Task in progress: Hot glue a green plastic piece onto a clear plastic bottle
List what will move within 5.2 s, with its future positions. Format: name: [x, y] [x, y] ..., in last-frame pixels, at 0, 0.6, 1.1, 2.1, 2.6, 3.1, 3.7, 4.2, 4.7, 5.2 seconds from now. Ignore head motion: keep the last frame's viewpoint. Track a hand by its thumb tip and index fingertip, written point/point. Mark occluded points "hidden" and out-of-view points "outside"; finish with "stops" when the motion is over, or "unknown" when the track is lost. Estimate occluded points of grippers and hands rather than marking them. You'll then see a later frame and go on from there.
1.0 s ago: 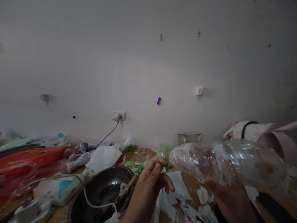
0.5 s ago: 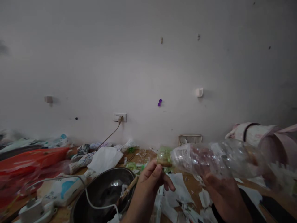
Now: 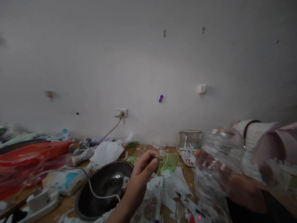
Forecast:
clear plastic bottle: [217, 166] [189, 168] [195, 161] [198, 178] [200, 179] stops
green plastic piece: [168, 162] [168, 168] [172, 176] [173, 199] [169, 192] [167, 190] [175, 214] [176, 216] [167, 190] [165, 188]
white hot glue gun: [194, 211] [194, 211] [194, 211] [194, 211] [197, 217] [196, 198] [194, 196] [194, 197] [197, 192] [196, 197]
left hand: [159, 158]/[159, 162] [159, 162]/[160, 164] [166, 168]/[165, 175] [168, 195]/[166, 204] [165, 192]/[162, 199] [161, 190]/[159, 199] [170, 204]/[167, 215] [171, 205]/[167, 214] [164, 191]/[161, 203] [162, 189]/[160, 201]
right hand: [223, 167]/[204, 149] [189, 167]/[181, 159] [180, 175]/[180, 159] [199, 185]/[201, 191] [195, 222]/outside [192, 197]/[193, 206] [183, 205]/[186, 209] [183, 204]/[184, 206] [189, 206]/[196, 211] [192, 210]/outside

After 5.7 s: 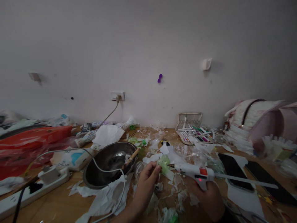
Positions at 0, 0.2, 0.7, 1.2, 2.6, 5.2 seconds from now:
clear plastic bottle: [199, 154] [199, 154] [199, 154] [199, 154] [199, 154] [187, 152]
green plastic piece: [164, 163] [164, 163] [166, 165] [167, 167] [167, 168] [164, 165]
white hot glue gun: [196, 172] [196, 172] [196, 172] [197, 172] [196, 171] [191, 186]
left hand: [161, 165]/[159, 174] [162, 165]/[159, 174] [163, 167]/[161, 175] [165, 172]/[163, 177] [164, 170]/[162, 176] [158, 164]/[158, 174]
right hand: [191, 180]/[194, 192] [191, 179]/[191, 186] [191, 177]/[189, 178] [191, 176]/[188, 176] [191, 178]/[193, 188] [184, 148]/[187, 149]

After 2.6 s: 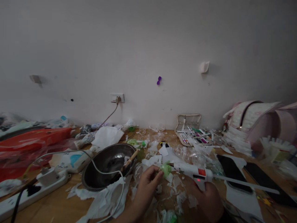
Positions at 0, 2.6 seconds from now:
clear plastic bottle: [197, 156] [186, 153]
white hot glue gun: [194, 172] [189, 187]
left hand: [162, 172]/[160, 178] [156, 165]/[157, 175]
right hand: [190, 179]/[192, 189] [183, 149]/[186, 150]

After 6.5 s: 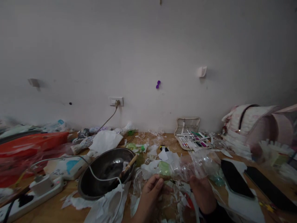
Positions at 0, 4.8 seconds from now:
green plastic piece: [164, 168] [176, 197]
white hot glue gun: [191, 195] [200, 190]
left hand: [163, 179]/[165, 182] [169, 216]/[176, 195]

